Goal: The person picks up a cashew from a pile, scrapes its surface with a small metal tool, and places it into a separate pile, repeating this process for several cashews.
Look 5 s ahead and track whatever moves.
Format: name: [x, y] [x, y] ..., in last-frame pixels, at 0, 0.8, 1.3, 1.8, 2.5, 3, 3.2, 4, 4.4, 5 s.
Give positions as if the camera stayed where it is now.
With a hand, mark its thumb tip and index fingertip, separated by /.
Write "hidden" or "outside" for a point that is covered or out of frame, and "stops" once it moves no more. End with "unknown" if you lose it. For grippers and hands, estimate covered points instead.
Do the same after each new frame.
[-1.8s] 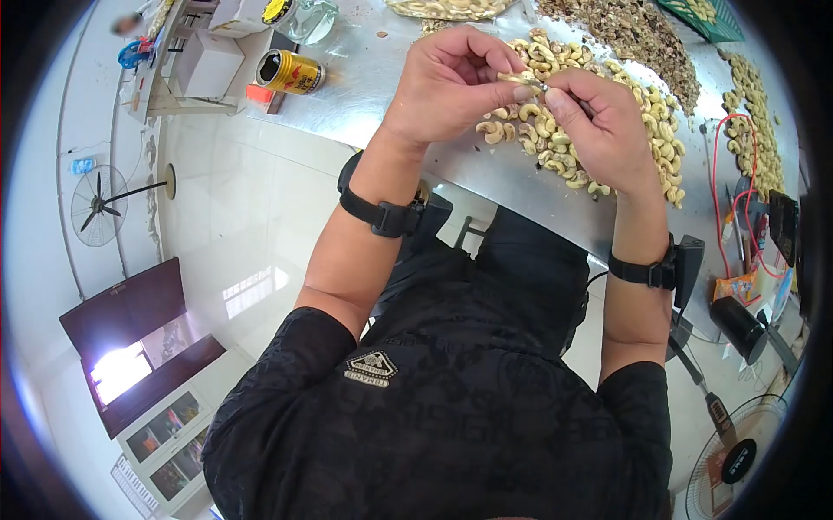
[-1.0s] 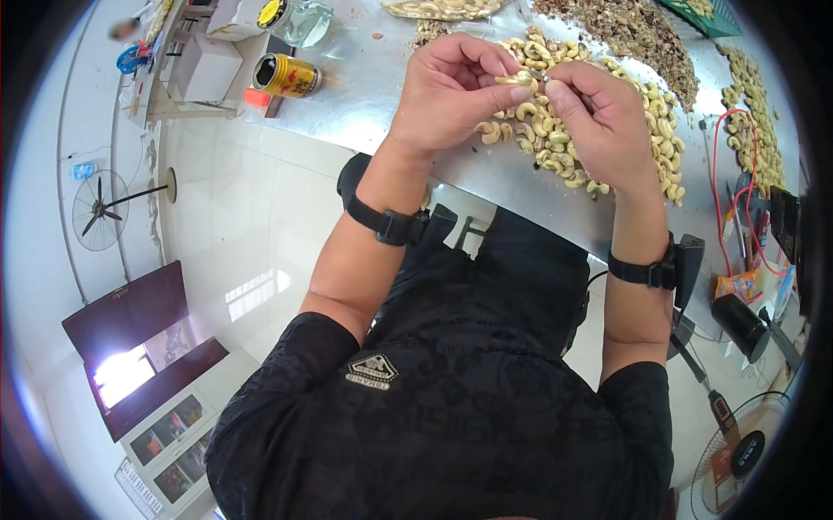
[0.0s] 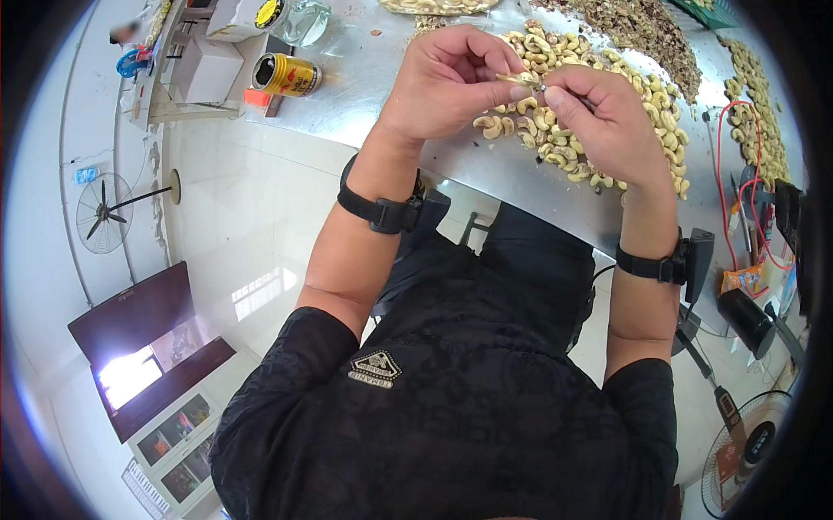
small metal scraping tool: [560, 92] [553, 80] [556, 83] [556, 81] [555, 75] [556, 75] [556, 76] [555, 76] [554, 78] [556, 69]
pale cashew: [525, 79] [520, 65] [523, 67] [524, 66] [519, 57] [522, 57] [524, 57] [523, 60] [521, 63] [512, 45]
left hand: [515, 94]/[502, 72] [510, 84]/[492, 61] [515, 86]/[496, 63] [515, 84]/[499, 66] [511, 72]/[502, 45] [517, 73]/[508, 46] [525, 73]/[509, 50] [515, 74]/[501, 50] [511, 77]/[500, 52] [512, 57]/[498, 33]
right hand: [551, 96]/[551, 104] [544, 84]/[544, 89] [547, 84]/[545, 95] [546, 82]/[543, 90] [545, 78]/[539, 77] [547, 79]/[543, 82] [547, 80]/[545, 86] [545, 80]/[541, 83] [546, 80]/[543, 85] [545, 72]/[539, 72]

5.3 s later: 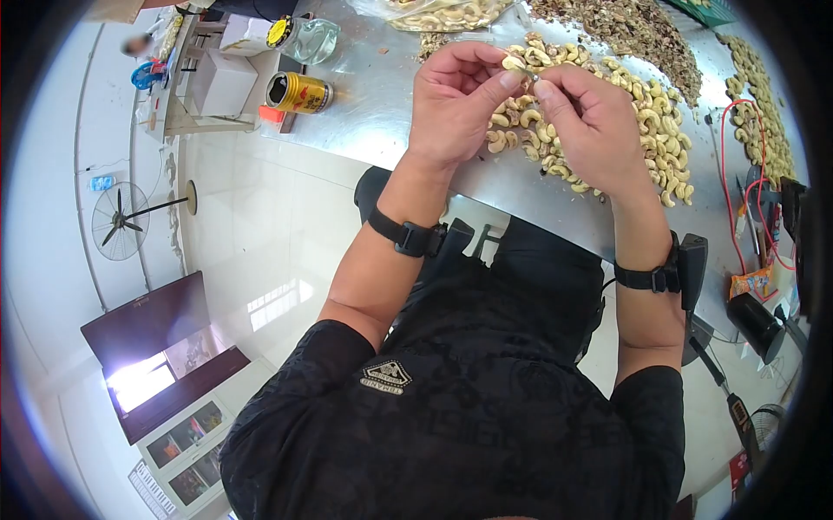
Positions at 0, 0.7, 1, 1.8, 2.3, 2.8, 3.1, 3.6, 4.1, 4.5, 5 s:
small metal scraping tool: [552, 84] [553, 76] [573, 76] [585, 74] [702, 52] [571, 39] [577, 33] [600, 76] [605, 81] [587, 82] [567, 119]
pale cashew: [514, 64] [511, 67] [539, 68] [547, 76] hidden hidden hidden hidden hidden hidden hidden
pale cashew: hidden hidden hidden hidden hidden hidden hidden [538, 91] [531, 91] [532, 95] [513, 107]
left hand: [514, 76]/[502, 55] [503, 72]/[502, 50] [522, 72]/[525, 53] [544, 101]/[541, 64] [477, 94]/[496, 77] [500, 115]/[512, 105] [517, 126]/[522, 110] [540, 119]/[530, 76] [537, 110]/[526, 81] [529, 113]/[528, 88] [503, 123]/[504, 92]
right hand: [542, 88]/[537, 91] [546, 81]/[543, 84] [547, 81]/[545, 64] [560, 81]/[563, 79] unknown

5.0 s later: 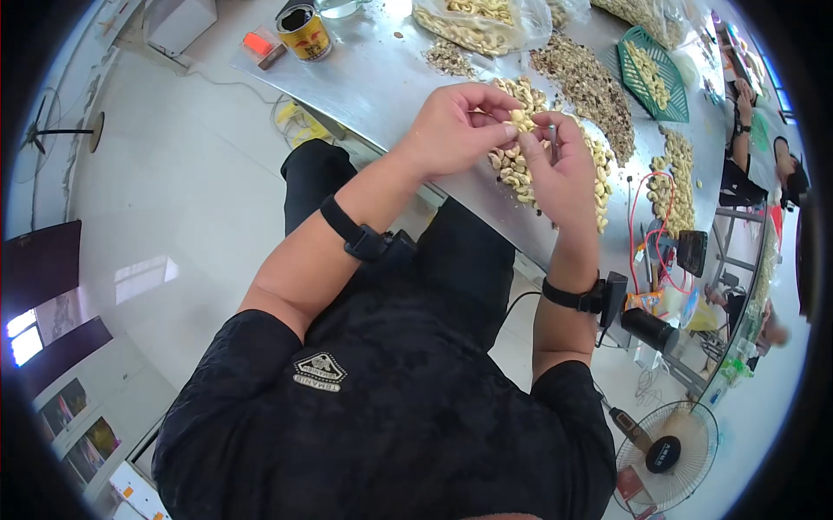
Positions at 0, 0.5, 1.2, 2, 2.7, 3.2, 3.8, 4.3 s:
pale cashew: [519, 121] [527, 127] [525, 134] [526, 122] [524, 130] [526, 133] stops
left hand: [512, 128]/[518, 109] [522, 133]/[522, 115] [523, 139]/[522, 124] [512, 117]/[534, 111] [519, 134]/[528, 124] stops
right hand: [526, 137]/[534, 121] [540, 146]/[538, 143] [548, 140]/[547, 141] [547, 135]/[538, 129] [540, 149]/[541, 142] [538, 152]/[537, 147] [550, 145]/[548, 138] [543, 146]/[543, 126]

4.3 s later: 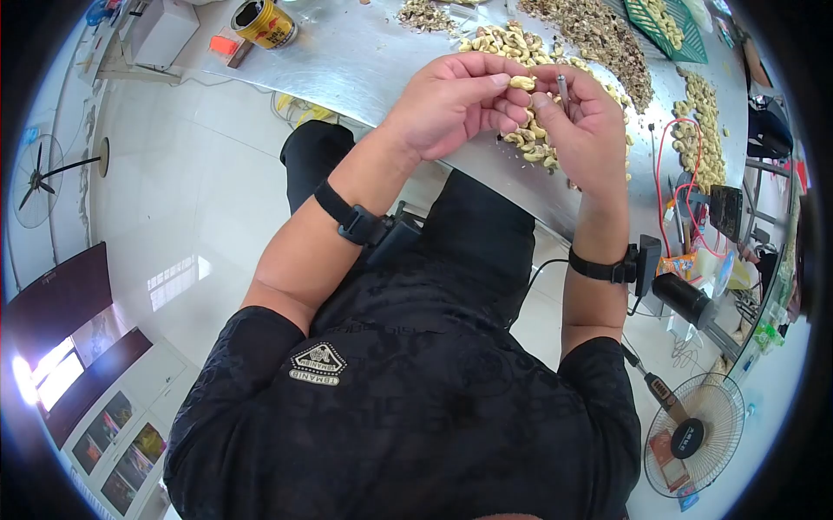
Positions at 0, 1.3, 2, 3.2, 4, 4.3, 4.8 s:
small metal scraping tool: [565, 95] [658, 55] [540, 68] [529, 130] [521, 128] [514, 134] [526, 130]
pale cashew: [522, 83] [660, 3] hidden hidden hidden hidden hidden
pale cashew: hidden hidden [459, 102] [491, 115] [488, 107] [492, 112] [493, 113]
left hand: [499, 75]/[524, 72] [476, 82]/[474, 71] [463, 112]/[466, 90] [487, 130]/[492, 112] [482, 121]/[481, 100] [489, 126]/[488, 107] [490, 127]/[487, 110]
right hand: [539, 94]/[536, 72] [671, 12]/[661, 6] [535, 80]/[536, 71] [507, 121]/[510, 113] [507, 127]/[511, 117] [510, 138]/[511, 134] [520, 131]/[523, 132]

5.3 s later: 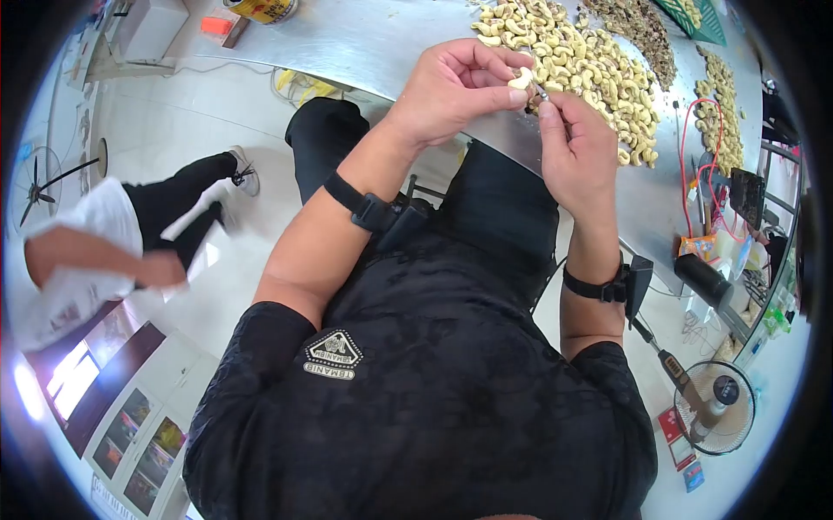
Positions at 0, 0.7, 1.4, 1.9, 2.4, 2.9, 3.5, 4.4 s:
small metal scraping tool: [549, 104] [540, 107] [543, 108] [540, 107] [540, 106] [545, 107] [556, 98] [567, 104]

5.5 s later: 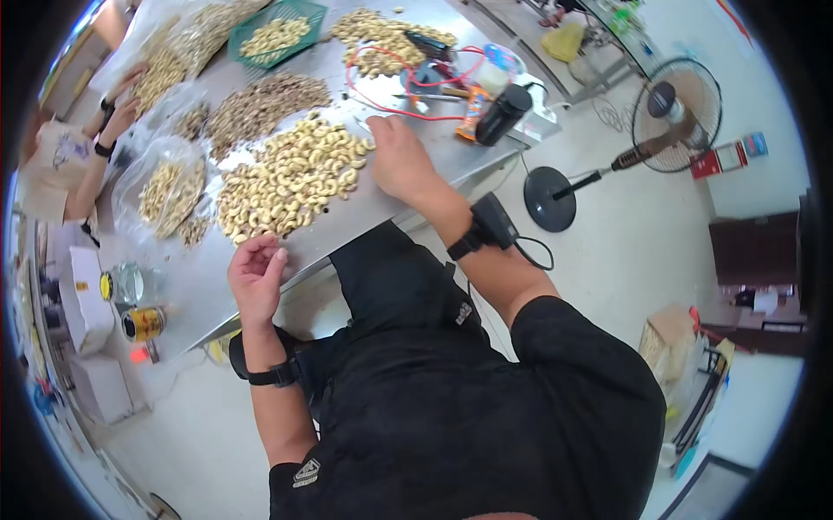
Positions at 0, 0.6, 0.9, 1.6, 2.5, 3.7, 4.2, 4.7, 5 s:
small metal scraping tool: [366, 127] [385, 150] [385, 150] [385, 150] hidden hidden [374, 127] [356, 147] [297, 137]
left hand: [283, 252]/[273, 240] [296, 275]/[287, 268] [243, 293]/[236, 305] [205, 307]/[211, 300] [225, 303]/[225, 298] [218, 327]/[237, 324] [245, 373]/[253, 375] [241, 357]/[236, 367] [224, 269]/[215, 264]
right hand: [385, 150]/[373, 127] [501, 214]/[497, 209] [576, 201]/[577, 200] [615, 165]/[630, 171] [624, 155]/[629, 166] [388, 157]/[384, 147] [388, 147]/[384, 132] [361, 155]/[340, 140] [290, 140]/[284, 136]

